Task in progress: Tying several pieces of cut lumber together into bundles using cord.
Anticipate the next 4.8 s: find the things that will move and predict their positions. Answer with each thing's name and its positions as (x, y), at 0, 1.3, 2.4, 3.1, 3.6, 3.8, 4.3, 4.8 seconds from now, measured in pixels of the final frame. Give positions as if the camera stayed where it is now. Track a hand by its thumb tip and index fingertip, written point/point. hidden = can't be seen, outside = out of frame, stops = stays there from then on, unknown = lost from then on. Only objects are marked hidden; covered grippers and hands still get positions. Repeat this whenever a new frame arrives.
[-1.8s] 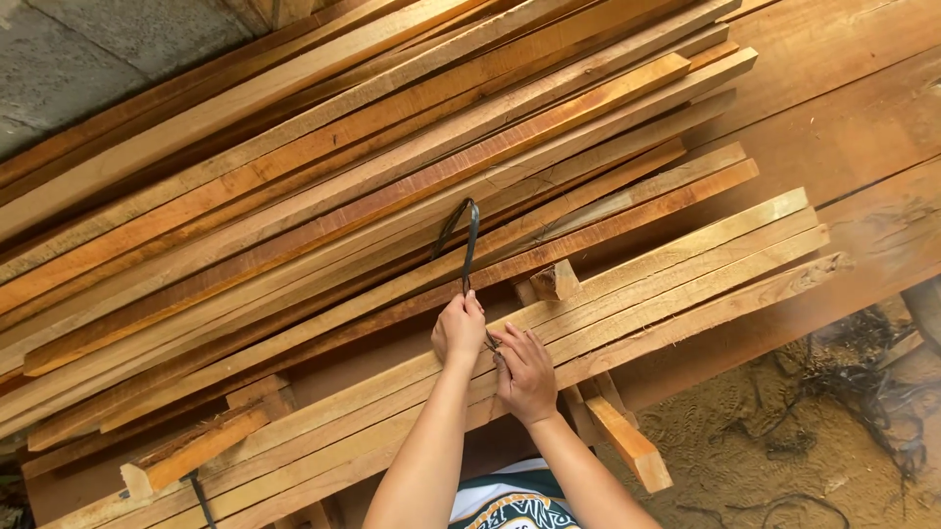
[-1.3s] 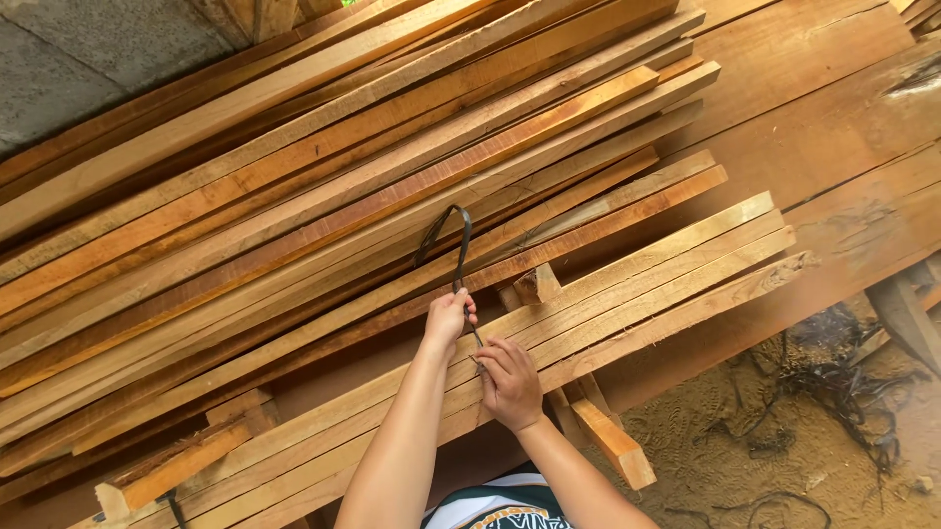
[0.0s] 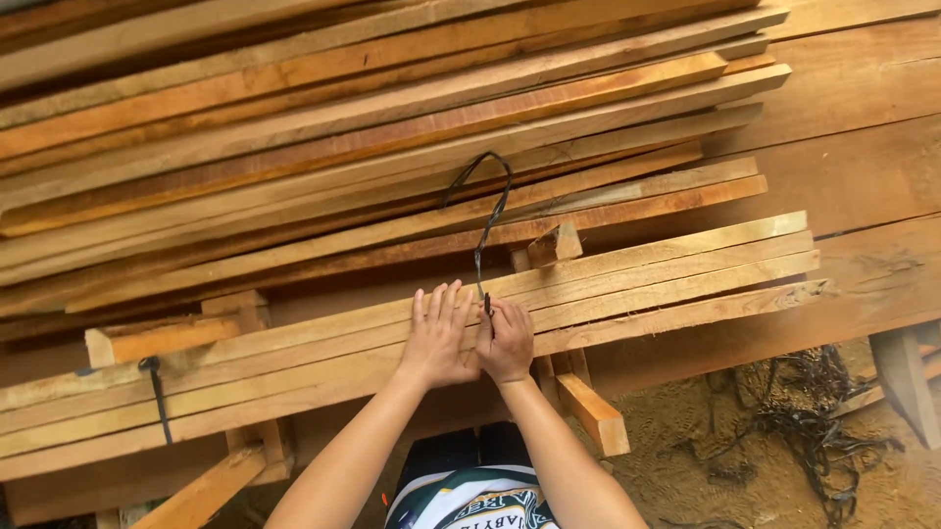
black plastic cord: (485, 297) (481, 267) (470, 247) (470, 244) (467, 269) (467, 268) (468, 257) (460, 255)
left hand: (467, 366)/(469, 293) (479, 266)/(473, 268) (467, 247)/(479, 261) (469, 242)/(476, 257) (482, 284)/(478, 282) (481, 273)/(482, 272) (466, 251)/(475, 262) (457, 251)/(467, 258)
right hand: (480, 308)/(481, 320) (476, 308)/(481, 314) (471, 313)/(468, 305) (471, 313)/(471, 302) (464, 310)/(471, 320) (462, 310)/(470, 321) (471, 299)/(467, 304) (466, 316)/(465, 306)

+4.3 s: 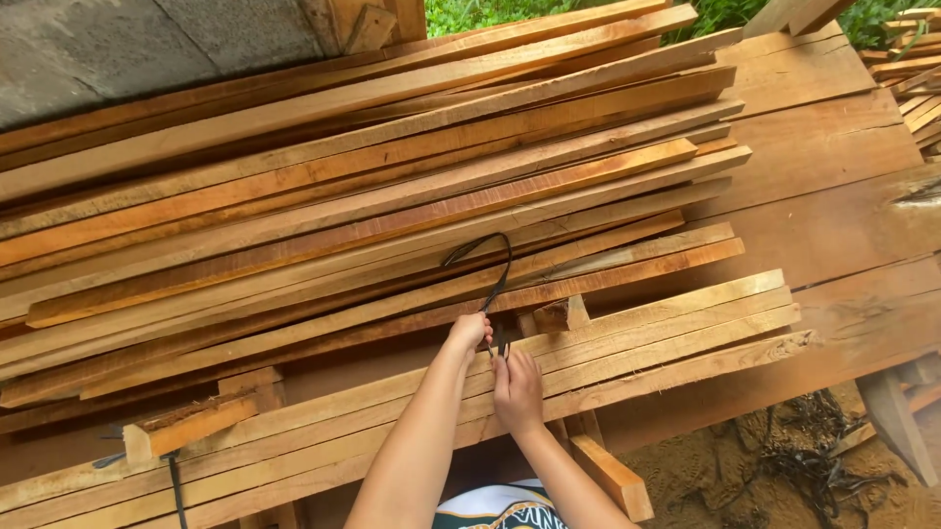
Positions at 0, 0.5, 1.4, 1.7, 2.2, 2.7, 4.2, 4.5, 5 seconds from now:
left hand: (481, 314)/(490, 324) (472, 314)/(482, 321) (460, 301)/(474, 314) (483, 301)/(491, 316) (470, 330)/(476, 329) (485, 335)/(486, 321) (487, 330)/(486, 326) stops
right hand: (496, 361)/(492, 366) (492, 378)/(490, 368) (481, 323)/(489, 324) (482, 333)/(476, 333) (481, 323)/(481, 320) (488, 319)/(485, 322) (487, 333)/(495, 328) (499, 329)/(489, 324) (501, 334)/(499, 334)

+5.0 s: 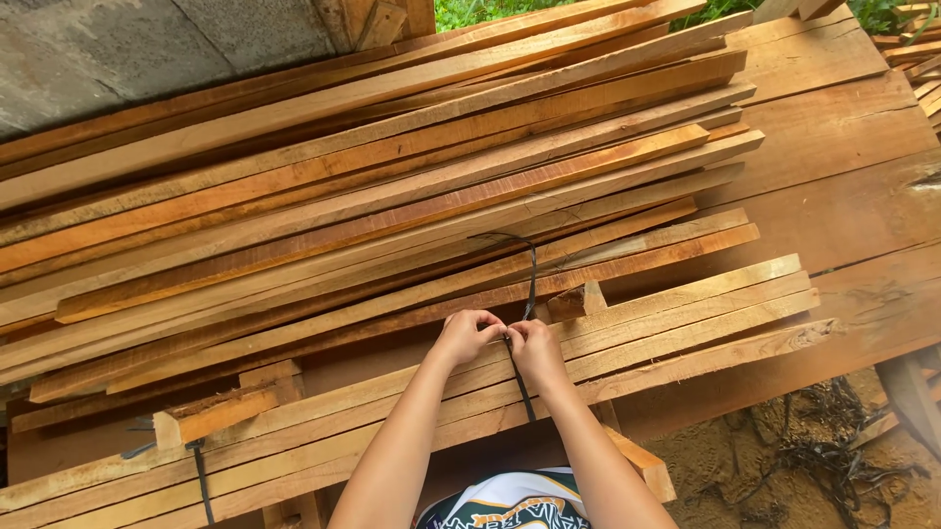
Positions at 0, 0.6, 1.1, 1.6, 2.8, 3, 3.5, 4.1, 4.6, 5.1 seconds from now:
left hand: (499, 329)/(500, 329) (500, 331)/(501, 330) (500, 337)/(501, 335) (486, 331)/(488, 330) (486, 320)/(459, 340) (494, 321)/(468, 342) (505, 323)/(499, 327) stops
right hand: (510, 334)/(509, 334) (488, 349)/(504, 350) (516, 346)/(520, 348) (529, 358)/(533, 360) (522, 341)/(514, 346) (523, 339)/(514, 342) (515, 349)/(515, 347) (526, 343)/(519, 342) (531, 347)/(522, 344) (522, 345)/(518, 348)

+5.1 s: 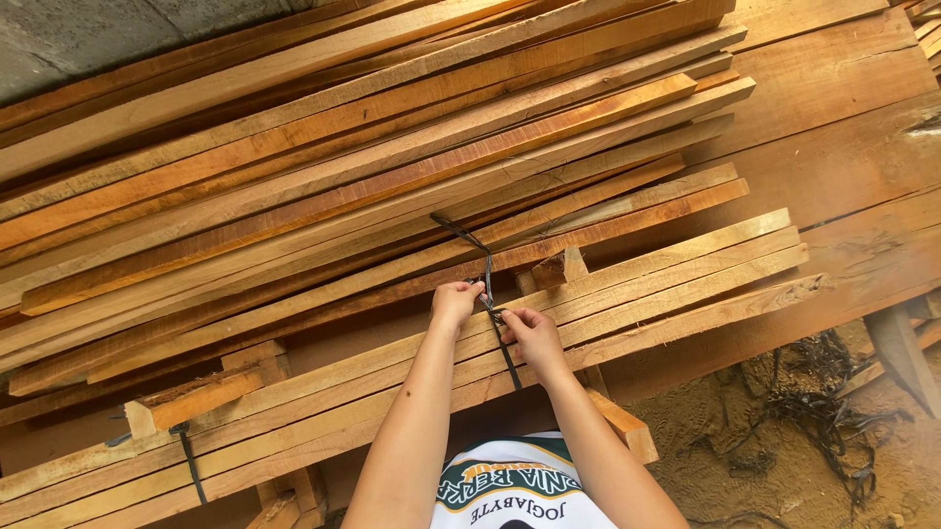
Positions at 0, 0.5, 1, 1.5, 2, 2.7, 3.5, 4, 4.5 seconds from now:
right hand: (506, 315)/(502, 317) (502, 317)/(496, 319) (501, 321)/(496, 325) (504, 317)/(500, 320) (493, 322)/(493, 322) (493, 331)/(499, 324) (501, 329)/(494, 333) (502, 308)/(508, 295) (478, 277)/(483, 282)

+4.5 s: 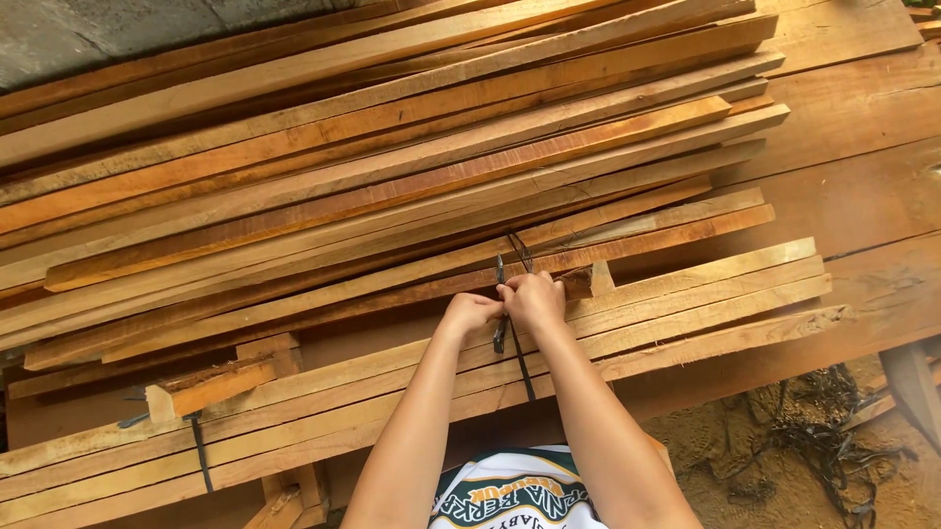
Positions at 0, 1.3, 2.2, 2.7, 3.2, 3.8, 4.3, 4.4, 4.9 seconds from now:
bundle of light lumber strips: (394, 394) (394, 394) (394, 394) (394, 394) (394, 394) (394, 394) (394, 394) (394, 394) (419, 399)
black plastic cord: (507, 309) (511, 304) (529, 310) (529, 310) (529, 310) (529, 310) (529, 310) (529, 310) (542, 310)
left hand: (504, 309)/(499, 308) (512, 312)/(506, 311) (432, 354)/(405, 333) (432, 350)/(408, 338) (432, 353)/(408, 340) (433, 353)/(410, 332) (416, 428)/(411, 355) (415, 426)/(411, 355) (425, 387)/(383, 331)
right hand: (502, 288)/(505, 293) (498, 273)/(494, 287) (486, 343)/(496, 318) (482, 341)/(497, 320) (481, 341)/(492, 317) (483, 338)/(493, 316) (482, 421)/(464, 356) (480, 420)/(463, 357) (444, 370)/(465, 322)

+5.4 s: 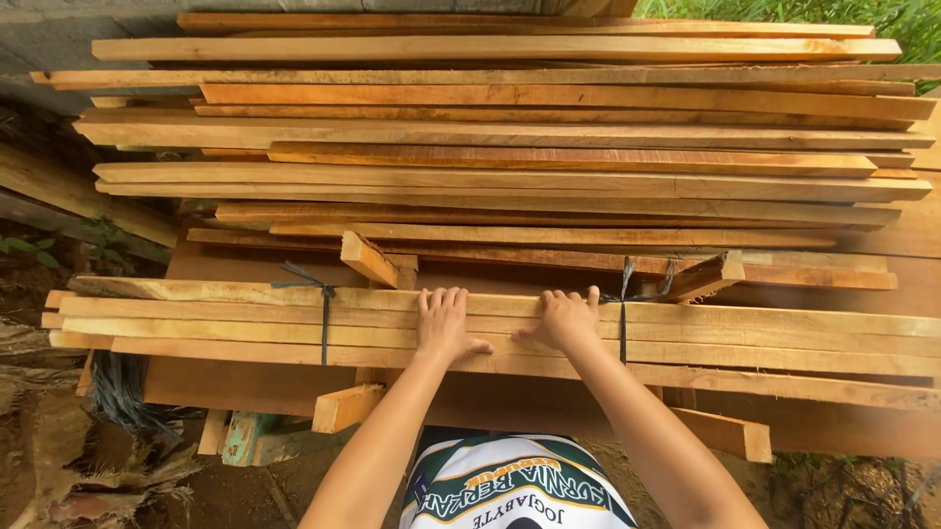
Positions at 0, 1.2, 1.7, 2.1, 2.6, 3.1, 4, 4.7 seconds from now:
bundle of light lumber strips: (503, 332) (510, 349) (501, 363) (507, 364) (499, 371) (502, 364) (452, 380) (447, 376)
black plastic cord: (623, 298) (634, 313) (640, 378) (643, 386) (658, 381) (664, 388) (567, 382) (606, 391)
left hand: (491, 349)/(465, 295) (480, 387)/(468, 374) (478, 384)/(475, 367) (478, 390)/(476, 375) (483, 396)/(486, 384) (494, 389)/(496, 376) (252, 382)/(293, 364) (281, 374)/(309, 360)
right hand: (517, 332)/(546, 299) (525, 341)/(549, 313) (536, 388)/(549, 333) (546, 394)/(551, 344) (523, 341)/(551, 347) (507, 360)/(549, 366) (277, 335)/(305, 339) (268, 333)/(304, 339)

